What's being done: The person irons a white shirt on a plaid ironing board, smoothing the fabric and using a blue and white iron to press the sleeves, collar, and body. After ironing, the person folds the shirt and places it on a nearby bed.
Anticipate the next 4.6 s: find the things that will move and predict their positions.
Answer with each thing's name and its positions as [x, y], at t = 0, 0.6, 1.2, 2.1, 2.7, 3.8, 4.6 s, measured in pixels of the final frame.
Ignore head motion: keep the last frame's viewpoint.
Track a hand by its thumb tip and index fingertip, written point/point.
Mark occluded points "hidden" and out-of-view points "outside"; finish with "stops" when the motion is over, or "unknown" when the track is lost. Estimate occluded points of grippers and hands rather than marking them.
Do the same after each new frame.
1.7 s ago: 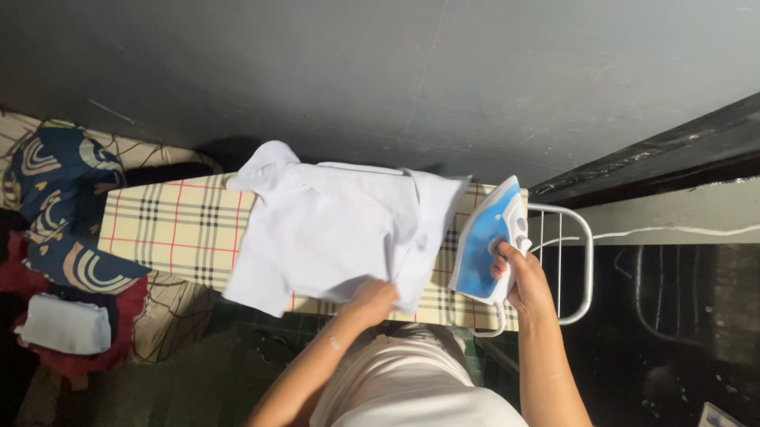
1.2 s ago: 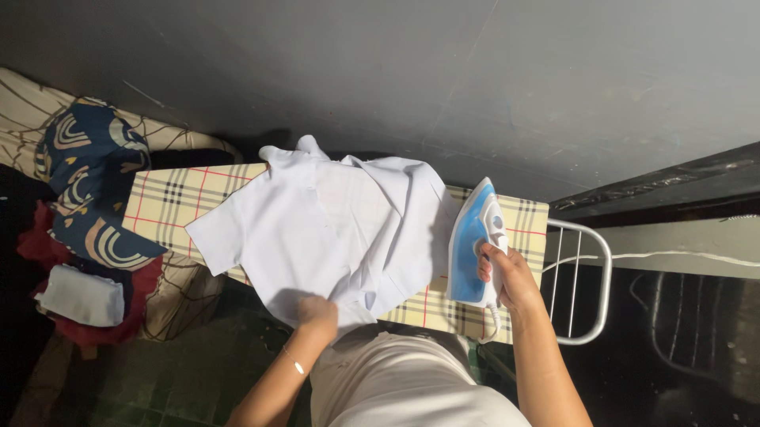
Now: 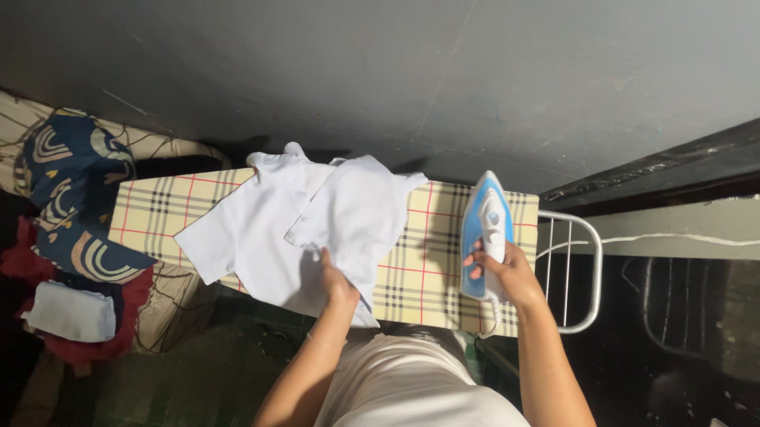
white shirt: [306, 231] [305, 235] [350, 245] [465, 176] [407, 229] [386, 239] [372, 226]
blue and white iron: [487, 237] [455, 207] [479, 198] [654, 241] [508, 298] [499, 245] [498, 243]
left hand: [348, 241]/[350, 237] [372, 272]/[377, 267] [365, 299]/[359, 259] [365, 159]/[379, 144] [325, 270]/[312, 265] [316, 192]/[313, 195] [279, 194]/[262, 159]
right hand: [477, 255]/[475, 246] [424, 239]/[430, 212] [441, 228]/[450, 205] [539, 216]/[591, 215] [466, 317]/[486, 291] [455, 253]/[477, 239] [458, 261]/[479, 241]

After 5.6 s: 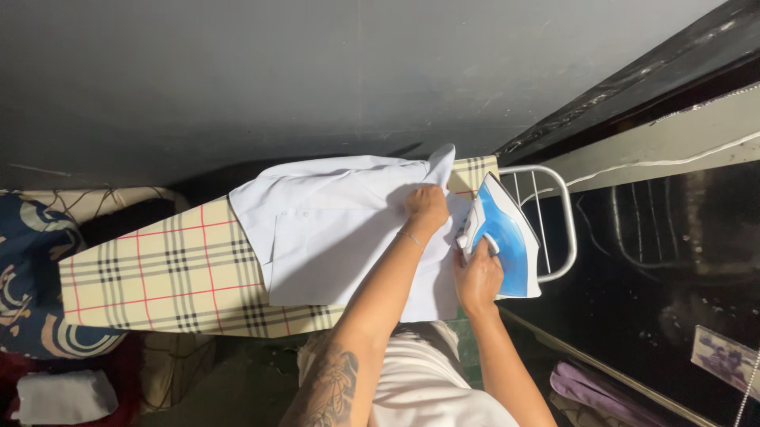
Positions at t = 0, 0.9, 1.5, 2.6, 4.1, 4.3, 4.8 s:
white shirt: [350, 231] [358, 230] [369, 230] [360, 226] [353, 221] [352, 218] [346, 212]
blue and white iron: [500, 241] [507, 240] [505, 216] [481, 219] [296, 268] [291, 257] [309, 254]
left hand: [442, 205]/[438, 198] [411, 204]/[410, 194] [298, 235]/[277, 228] [277, 269]/[267, 262] [267, 300]/[259, 308] [267, 299]/[259, 306] [262, 300]/[252, 301]
right hand: [457, 251]/[475, 239] [463, 252]/[483, 238] [455, 231]/[481, 223] [488, 219]/[505, 211] [292, 287]/[287, 263] [287, 275]/[284, 252] [312, 273]/[301, 248]

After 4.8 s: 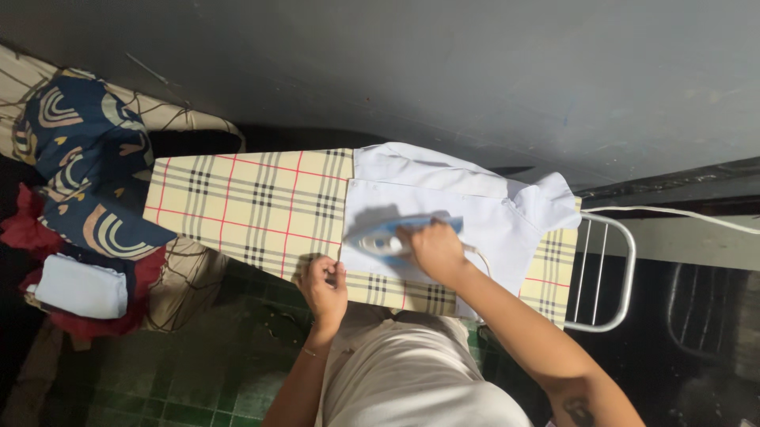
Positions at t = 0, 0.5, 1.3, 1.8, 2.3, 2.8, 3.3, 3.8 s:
white shirt: [449, 211] [447, 228] stops
blue and white iron: [406, 238] [464, 261] [492, 251] [441, 211] [517, 255] [516, 236] [557, 283] [532, 314]
left hand: [342, 265]/[334, 262] [393, 238]/[382, 205] [392, 238]/[376, 207] [389, 239]/[373, 208] [390, 240]/[373, 208] [391, 242]/[373, 209] [417, 267]/[423, 245] [447, 280]/[449, 278]
right hand: [403, 257]/[400, 230] [462, 286]/[459, 257] [481, 253]/[502, 239] [426, 211]/[447, 196] [510, 251]/[537, 244] [508, 227]/[534, 222] [551, 276]/[581, 266] [531, 336]/[523, 312]

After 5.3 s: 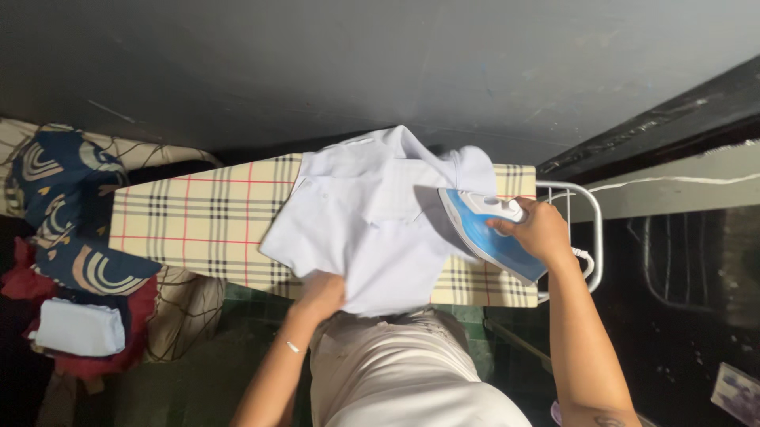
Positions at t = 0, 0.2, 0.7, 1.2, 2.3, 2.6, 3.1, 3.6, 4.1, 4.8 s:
white shirt: [374, 225] [340, 220] [337, 216] [342, 221] [409, 208] stops
blue and white iron: [493, 231] [481, 225] [460, 210] [461, 209] [460, 241] [463, 270] [410, 282] [366, 266] [360, 262] [416, 263]
left hand: [340, 295]/[335, 294] [280, 267]/[282, 271] [379, 243]/[385, 212] [374, 292]/[381, 275] [363, 270]/[380, 267] [352, 263]/[362, 260] [335, 250]/[349, 246] [352, 216]/[345, 212] stops
right hand: [489, 227]/[512, 211] [486, 206]/[490, 209] [479, 194]/[470, 203] [482, 195]/[475, 204] [452, 255]/[463, 225] [451, 281]/[457, 264] [406, 299]/[414, 278] [349, 273]/[367, 248] [344, 266]/[362, 248] [403, 283]/[402, 254]

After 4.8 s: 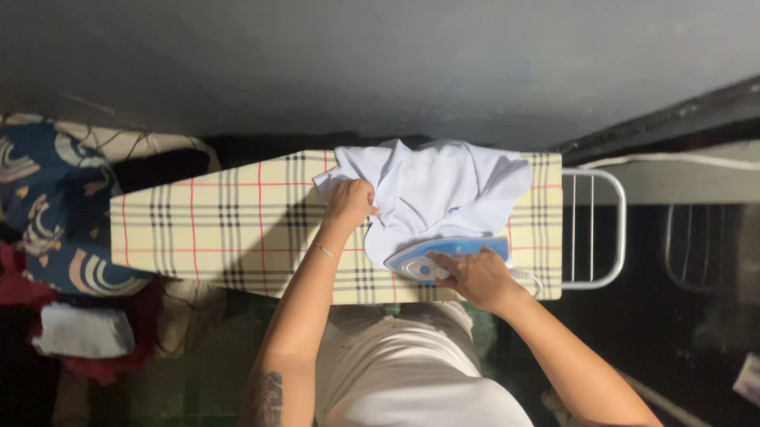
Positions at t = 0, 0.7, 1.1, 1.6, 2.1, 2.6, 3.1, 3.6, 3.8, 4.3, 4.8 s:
white shirt: [427, 199] [434, 188] [436, 187] [437, 189] [432, 189] [430, 187] [430, 193] [427, 192] [428, 191] [435, 192] [438, 185]
blue and white iron: [449, 260] [559, 255] [539, 217] [485, 233] [515, 214] [488, 226] [554, 212] [639, 233] [646, 226] [585, 196] [542, 195]
left hand: [378, 211]/[369, 203] [454, 267]/[450, 241] [436, 254]/[439, 251] [405, 239]/[412, 235] [412, 247]/[413, 240] [408, 242]/[412, 242] [422, 232]/[429, 220] [497, 232]/[491, 212] [490, 223]/[490, 217] [474, 240]/[473, 237] [467, 224]/[469, 206]
right hand: [437, 281]/[432, 250] [546, 253]/[549, 230] [525, 224]/[534, 200] [473, 267]/[472, 237] [503, 243]/[501, 214] [482, 260]/[478, 228] [537, 231]/[545, 202] [613, 226]/[631, 208] [629, 219]/[648, 203] [566, 227]/[563, 199] [537, 232]/[525, 207]

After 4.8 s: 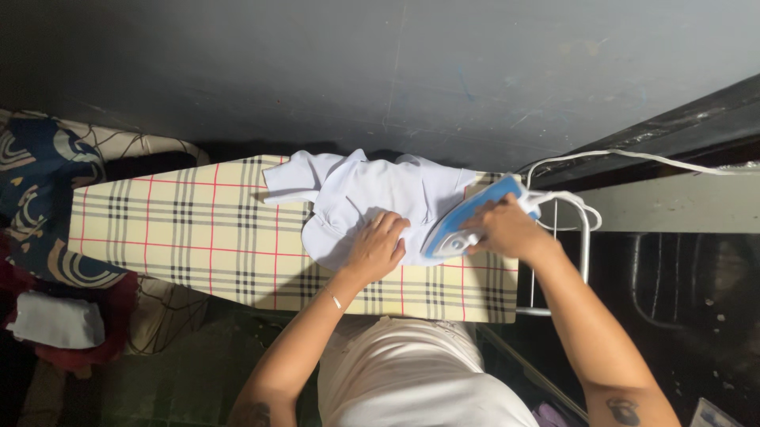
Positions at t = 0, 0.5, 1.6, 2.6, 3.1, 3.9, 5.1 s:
white shirt: [378, 203] [373, 201] [396, 215] [462, 238] [403, 209] [379, 199] [372, 246]
blue and white iron: [477, 221] [480, 215] [561, 261] [555, 263] stops
left hand: [404, 243]/[407, 225] [394, 241]/[399, 232] [424, 259]/[428, 250] [486, 254]/[494, 205] [382, 203]/[401, 164] [293, 181]/[311, 179] [286, 304]/[271, 299]
right hand: [472, 257]/[464, 230] [470, 248]/[468, 220] [566, 235]/[580, 248] [456, 249]/[458, 240] [411, 259]/[408, 240] [451, 234]/[460, 203] [467, 345]/[473, 346]

